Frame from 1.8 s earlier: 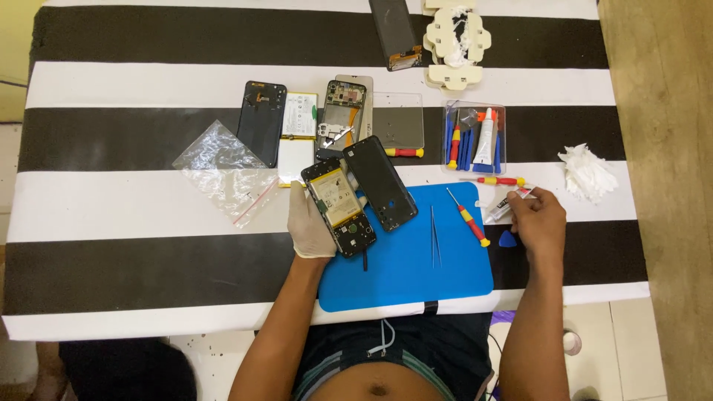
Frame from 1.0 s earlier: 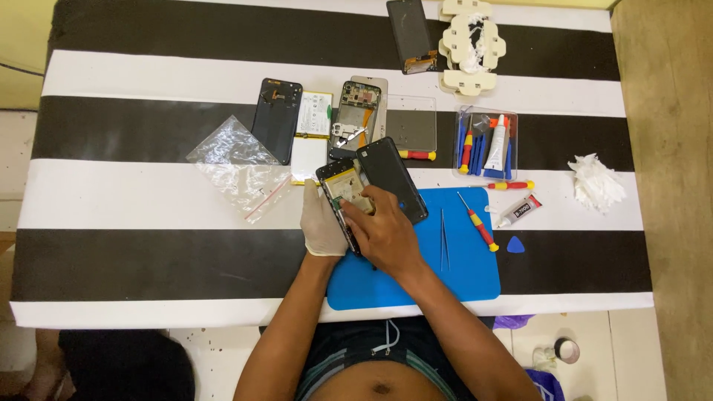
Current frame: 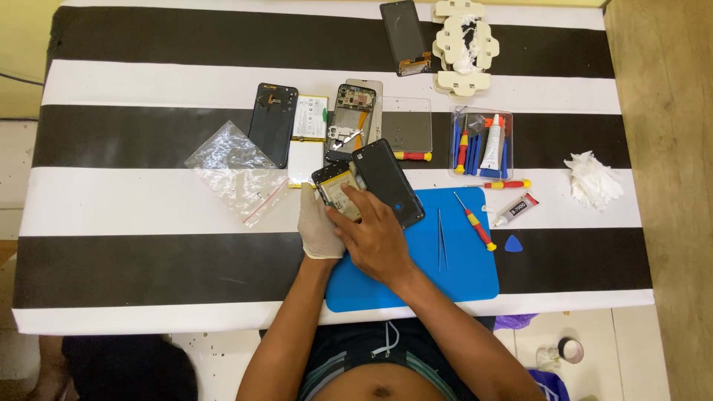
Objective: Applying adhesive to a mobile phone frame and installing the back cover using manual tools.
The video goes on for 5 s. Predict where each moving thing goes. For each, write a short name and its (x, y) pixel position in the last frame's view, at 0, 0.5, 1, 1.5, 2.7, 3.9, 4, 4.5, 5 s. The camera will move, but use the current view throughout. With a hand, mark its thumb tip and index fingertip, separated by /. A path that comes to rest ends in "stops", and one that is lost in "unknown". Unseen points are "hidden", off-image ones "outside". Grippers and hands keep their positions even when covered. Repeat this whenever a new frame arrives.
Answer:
left hand: (305, 191)/(332, 178) (302, 190)/(333, 175) (329, 186)/(342, 181) (342, 200)/(341, 179) (328, 181)/(347, 175) (335, 198)/(343, 180) (342, 205)/(346, 180) (351, 202)/(350, 175) (344, 201)/(344, 176)
right hand: (336, 224)/(329, 207) (329, 231)/(338, 201) (335, 232)/(340, 201) (366, 202)/(370, 182) (344, 202)/(342, 204) (346, 201)/(344, 207) (348, 203)/(343, 207) (366, 214)/(344, 207) (374, 213)/(354, 199)

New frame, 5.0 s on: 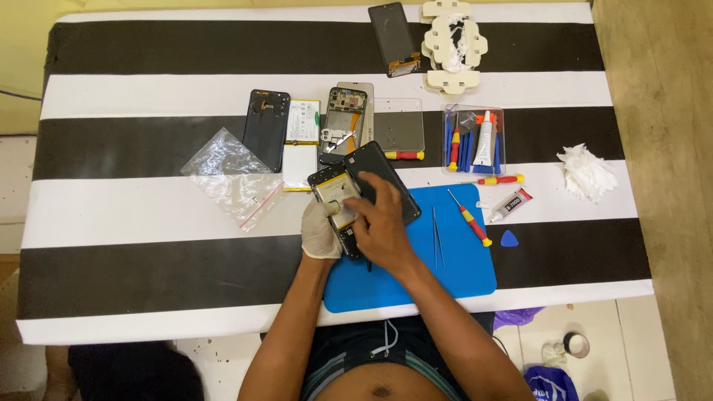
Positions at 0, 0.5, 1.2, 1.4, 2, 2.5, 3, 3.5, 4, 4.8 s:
opened smartphone body: (342, 207) (346, 213) (332, 217) (331, 216) (338, 209) (338, 206) (346, 207) (342, 216) (349, 210) (365, 207)
green phone back cover: (381, 178) (379, 187) (341, 201) (338, 202) (339, 203) (337, 200) (348, 203) (342, 207) (349, 203) (360, 196)
left hand: (338, 205)/(337, 180) (339, 208)/(332, 183) (342, 200)/(338, 177) (334, 205)/(331, 189) (325, 192)/(341, 187) (322, 189)/(333, 174) (337, 194)/(331, 166) (328, 191)/(326, 164) (335, 184)/(329, 172) (351, 195)/(343, 174)
right hand: (368, 215)/(347, 202) (394, 199)/(405, 176) (345, 230)/(346, 198) (341, 230)/(342, 199) (336, 229)/(339, 200) (339, 232)/(342, 197) (355, 237)/(349, 200) (350, 248)/(352, 211) (378, 238)/(368, 212) (385, 203)/(375, 202)

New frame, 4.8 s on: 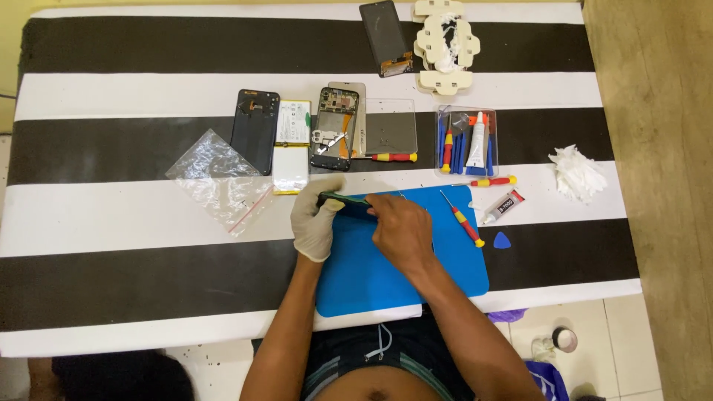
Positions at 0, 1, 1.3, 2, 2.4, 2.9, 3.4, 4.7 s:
opened smartphone body: (359, 208) (364, 205) (376, 216) (375, 218) (350, 191) (353, 190) (373, 201) (389, 196)
green phone back cover: (354, 200) hidden hidden hidden hidden hidden (373, 195) (390, 188)
left hand: (344, 197)/(335, 174) (355, 198)/(355, 185) (366, 210)/(365, 198) (368, 209)/(370, 203) (335, 186)/(332, 178) (347, 182)/(345, 178) (362, 194)/(330, 168) (379, 191)/(366, 165)
right hand: (378, 204)/(368, 203) (383, 191)/(372, 190) (380, 182)/(383, 159) (366, 177)/(363, 168) (374, 196)/(363, 195) (378, 194)/(368, 196) (399, 190)/(390, 188) (411, 190)/(412, 188)

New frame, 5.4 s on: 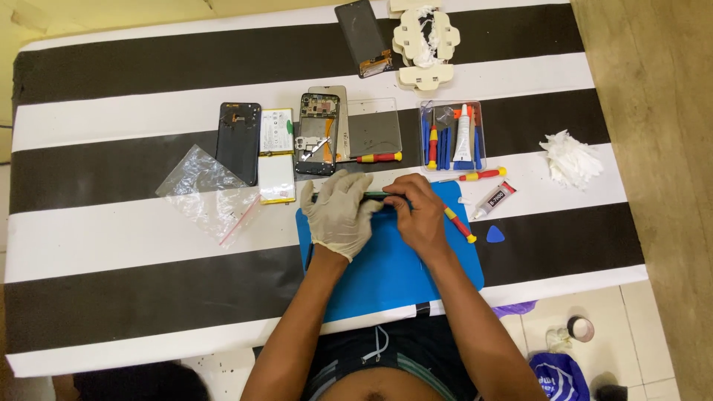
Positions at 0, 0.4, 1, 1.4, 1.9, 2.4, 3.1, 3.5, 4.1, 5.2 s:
opened smartphone body: (370, 200) (378, 202) (376, 207) (372, 213) (371, 217) (371, 222) (371, 226) (373, 239) (371, 254) (371, 264)
green phone back cover: (372, 194) (380, 198) (378, 203) (375, 208) (373, 212) (373, 219) (372, 222) (372, 232) (363, 244) (365, 256)
left hand: (379, 203)/(371, 186) (377, 195)/(365, 176) (369, 196)/(363, 177) (360, 203)/(359, 185) (357, 208)/(363, 190) (353, 218)/(368, 202) (352, 216)/(368, 211) (351, 236)/(372, 227) (353, 261)/(384, 244) (358, 271)/(389, 251)
right hand: (387, 192)/(384, 193) (388, 197)/(387, 195) (386, 202)/(388, 195) (383, 211)/(386, 201) (383, 214)/(385, 210) (386, 215)/(389, 214) (384, 218)/(390, 215) (393, 237)/(408, 237) (404, 260)/(408, 271) (406, 281)/(439, 272)

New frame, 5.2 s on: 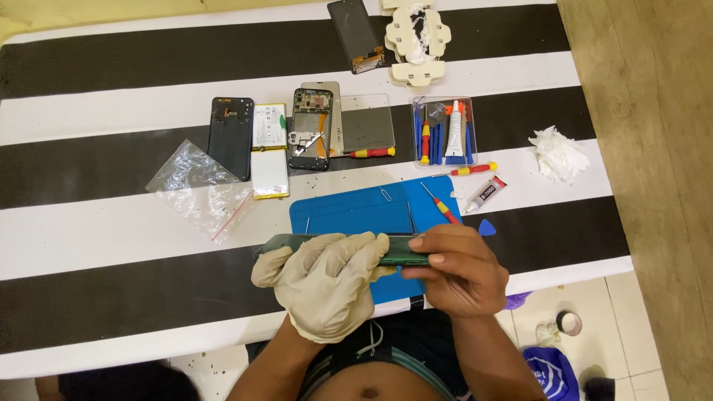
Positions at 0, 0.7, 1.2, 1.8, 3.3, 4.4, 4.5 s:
opened smartphone body: (368, 252) (357, 252) (351, 256) (362, 251) (347, 211) (358, 207) (376, 202)
green phone back cover: (362, 244) (351, 242) (347, 245) (358, 243) (358, 202) (360, 200) (379, 194)
left hand: (356, 258)/(386, 237) (356, 266)/(389, 246) (363, 271)/(389, 252) (359, 261)/(381, 239) (342, 199)/(361, 202) (366, 200)/(358, 180) (380, 210)/(356, 162)
right hand: (403, 268)/(436, 258) (402, 275)/(428, 274) (413, 294)/(432, 287) (398, 269)/(421, 262) (365, 234)/(362, 205) (371, 199)/(366, 189) (390, 196)/(384, 189)

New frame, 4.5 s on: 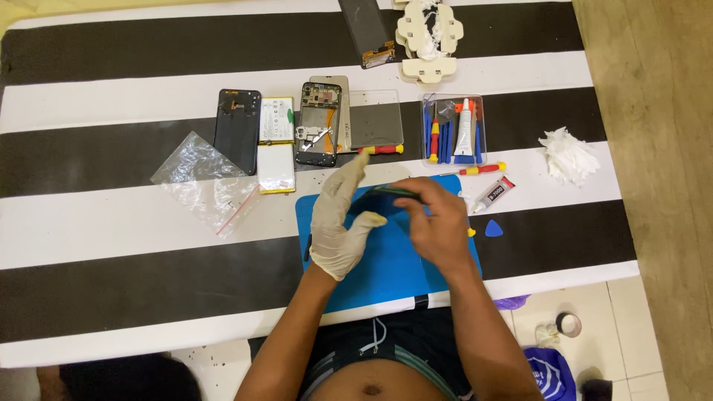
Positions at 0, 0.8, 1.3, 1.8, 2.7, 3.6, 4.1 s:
opened smartphone body: (385, 200) (379, 231) (377, 255) (384, 272) (378, 262) (339, 206) (335, 206)
green phone back cover: (389, 192) (379, 226) (374, 243) (384, 268) (378, 255) (345, 200) (344, 201)
left hand: (390, 208)/(366, 159) (361, 215)/(377, 204) (356, 255)/(387, 236) (379, 269)/(373, 249) (386, 259)/(359, 213) (331, 183)/(299, 160) (329, 181)/(304, 158)
right hand: (400, 194)/(394, 187) (405, 241)/(404, 234) (418, 262)/(426, 261) (416, 281)/(430, 255) (389, 253)/(386, 242) (368, 233)/(358, 217) (361, 232)/(353, 219)

